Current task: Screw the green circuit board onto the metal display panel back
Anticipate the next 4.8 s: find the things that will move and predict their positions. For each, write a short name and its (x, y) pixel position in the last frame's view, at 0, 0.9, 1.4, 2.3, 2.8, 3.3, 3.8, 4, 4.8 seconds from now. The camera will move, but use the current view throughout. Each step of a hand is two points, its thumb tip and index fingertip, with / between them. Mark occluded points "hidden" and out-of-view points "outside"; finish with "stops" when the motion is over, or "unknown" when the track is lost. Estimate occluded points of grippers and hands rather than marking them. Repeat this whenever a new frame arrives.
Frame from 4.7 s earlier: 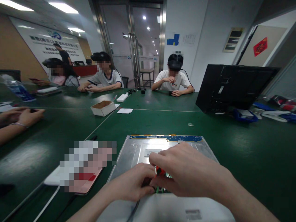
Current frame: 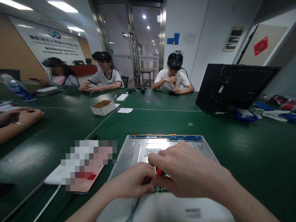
orange and black screwdriver: (160, 171) (160, 170) (159, 170) (159, 171) (159, 172) (162, 170) (180, 138) (187, 135) (191, 142)
right hand: (159, 180)/(159, 173) (158, 177)/(160, 173) (158, 177)/(159, 173) (159, 178)/(160, 174) (160, 182)/(160, 176) (161, 179)/(163, 175) (178, 143)/(183, 137) (186, 135)/(190, 134) (191, 144)/(189, 142)

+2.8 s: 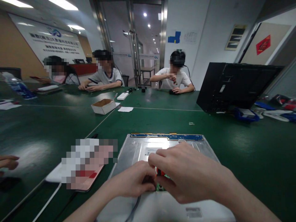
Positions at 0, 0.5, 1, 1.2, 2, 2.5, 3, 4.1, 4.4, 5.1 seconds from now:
orange and black screwdriver: (160, 171) (163, 169) (181, 137) (188, 134) (191, 142) (193, 140) stops
right hand: (161, 181)/(161, 175) (162, 178)/(164, 174) (179, 143)/(184, 136) (187, 134)/(191, 134) (191, 143)/(190, 141) (193, 141)/(191, 140) stops

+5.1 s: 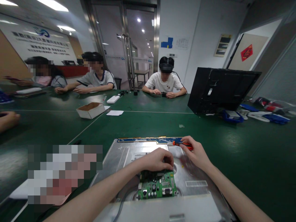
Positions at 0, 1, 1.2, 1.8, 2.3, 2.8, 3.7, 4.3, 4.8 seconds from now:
orange and black screwdriver: (181, 144) (187, 137) (192, 133) (183, 150) (181, 151) (179, 151) stops
right hand: (181, 145)/(181, 143) (187, 138)/(192, 133) (195, 133)/(201, 127) (185, 151)/(189, 135) (183, 153)/(184, 137) (180, 156)/(181, 137) (178, 154)/(181, 138) stops

